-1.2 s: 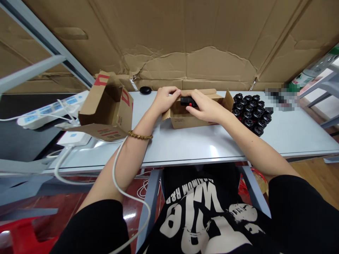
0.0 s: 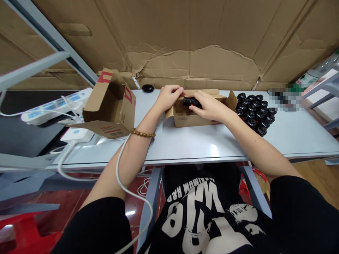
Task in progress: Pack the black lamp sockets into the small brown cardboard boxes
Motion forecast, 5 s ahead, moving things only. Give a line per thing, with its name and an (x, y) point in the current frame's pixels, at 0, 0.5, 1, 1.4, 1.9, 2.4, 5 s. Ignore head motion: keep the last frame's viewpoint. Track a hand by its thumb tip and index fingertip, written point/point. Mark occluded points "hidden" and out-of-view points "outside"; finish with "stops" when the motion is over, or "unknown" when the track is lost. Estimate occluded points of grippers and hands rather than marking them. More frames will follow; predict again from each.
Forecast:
long narrow brown cardboard box: (199, 114) (199, 114) (198, 115) (198, 115) (198, 116) (199, 114) (205, 109)
black lamp socket: (192, 102) (192, 103) (193, 103) (192, 103) (192, 104) (192, 105) (184, 110)
left hand: (183, 88)/(184, 95) (183, 89)/(184, 96) (183, 90)/(183, 96) (183, 90)/(183, 96) (183, 90)/(183, 97) (183, 89)/(184, 96) (160, 94)/(169, 99)
right hand: (190, 108)/(186, 101) (190, 108)/(184, 99) (191, 107)/(183, 98) (191, 107)/(184, 98) (191, 107)/(183, 99) (191, 109)/(185, 105) (239, 119)/(236, 114)

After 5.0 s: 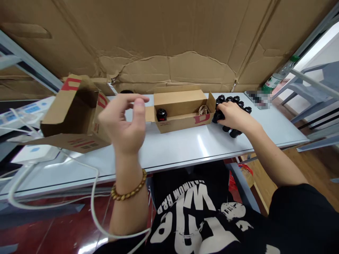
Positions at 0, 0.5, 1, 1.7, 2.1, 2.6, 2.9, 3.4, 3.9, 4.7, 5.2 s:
long narrow brown cardboard box: (182, 113) (182, 113) (182, 113) (183, 117) (184, 117) (184, 119) (183, 121) (184, 124) stops
black lamp socket: (218, 116) (220, 109) (216, 105) (180, 101) (185, 102) (184, 102) (184, 105) (182, 108) (180, 111) (178, 114) (181, 115)
left hand: (135, 101)/(146, 105) (165, 102)/(168, 103) unknown
right hand: (221, 119)/(218, 115) (217, 114)/(216, 107) (213, 110)/(219, 100) (176, 107)/(177, 98) (181, 107)/(180, 101) (181, 111)/(180, 101) (181, 112)/(179, 104) (181, 116)/(177, 107) (178, 120)/(174, 112) (178, 121)/(173, 113) (181, 122)/(178, 113)

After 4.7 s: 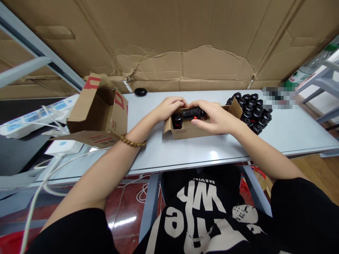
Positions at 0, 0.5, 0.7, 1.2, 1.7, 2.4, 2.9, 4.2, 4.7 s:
long narrow brown cardboard box: (201, 124) (201, 124) (201, 124) (200, 123) (199, 122) (197, 118) (197, 119) (198, 122) (199, 123)
black lamp socket: (192, 113) (195, 114) (187, 116) (180, 125) (177, 126) stops
black lamp socket: hidden hidden hidden hidden hidden (230, 103) (232, 100) (194, 110) (190, 116)
left hand: (182, 105)/(185, 110) (182, 106)/(186, 109) (181, 106)/(186, 108) (182, 101)/(184, 106) (182, 101)/(183, 107) (185, 106)/(182, 107) (183, 106)/(182, 108) (182, 101)/(179, 107) (182, 102)/(178, 107)
right hand: (193, 121)/(187, 112) (195, 122)/(192, 112) (191, 124)/(192, 116) (185, 127)/(183, 127) (184, 127)/(184, 132) (222, 109)/(223, 107) (229, 106)/(228, 98) (191, 116)/(182, 104) (190, 124)/(178, 109)

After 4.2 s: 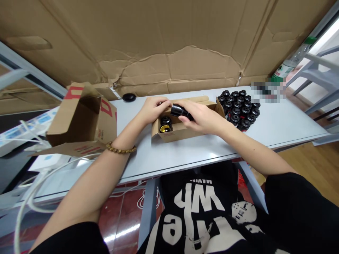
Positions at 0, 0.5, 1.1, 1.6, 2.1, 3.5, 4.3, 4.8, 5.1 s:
right hand: (178, 117)/(169, 106) (178, 125)/(165, 111) (176, 122)/(167, 107) (178, 123)/(168, 109) (177, 122)/(168, 111) (179, 121)/(168, 107) stops

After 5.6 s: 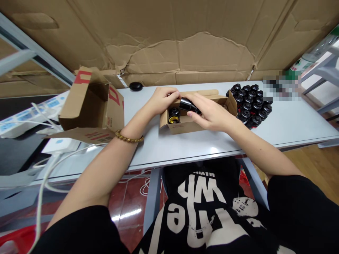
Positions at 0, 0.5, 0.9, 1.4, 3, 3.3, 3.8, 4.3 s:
black lamp socket: (190, 106) (190, 106) (190, 104) (190, 110) (185, 114) stops
black lamp socket: hidden hidden hidden hidden (227, 93) (233, 60) (201, 81) (200, 90)
right hand: (189, 114)/(179, 99) (189, 115)/(178, 99) (188, 113)/(179, 101) (189, 117)/(187, 113) (227, 99)/(226, 95) (226, 63)/(227, 60) (193, 79)/(196, 85) (188, 91)/(192, 92)

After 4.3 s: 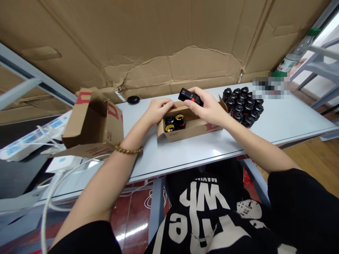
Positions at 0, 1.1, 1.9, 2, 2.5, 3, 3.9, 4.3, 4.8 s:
black lamp socket: (190, 98) (187, 101) (187, 103) (186, 104) (186, 106) (185, 108) (185, 110) stops
left hand: (174, 103)/(176, 111) (174, 103)/(174, 111) (174, 103)/(174, 110) (174, 103)/(173, 110) (173, 104)/(171, 110) (174, 104)/(169, 111) stops
right hand: (179, 101)/(184, 100) (181, 106)/(179, 99) (181, 112)/(178, 102) (180, 111)/(177, 102) (179, 114)/(176, 103) (178, 116)/(176, 109) (180, 118)/(174, 107) (179, 117)/(172, 108) (181, 120)/(173, 110)

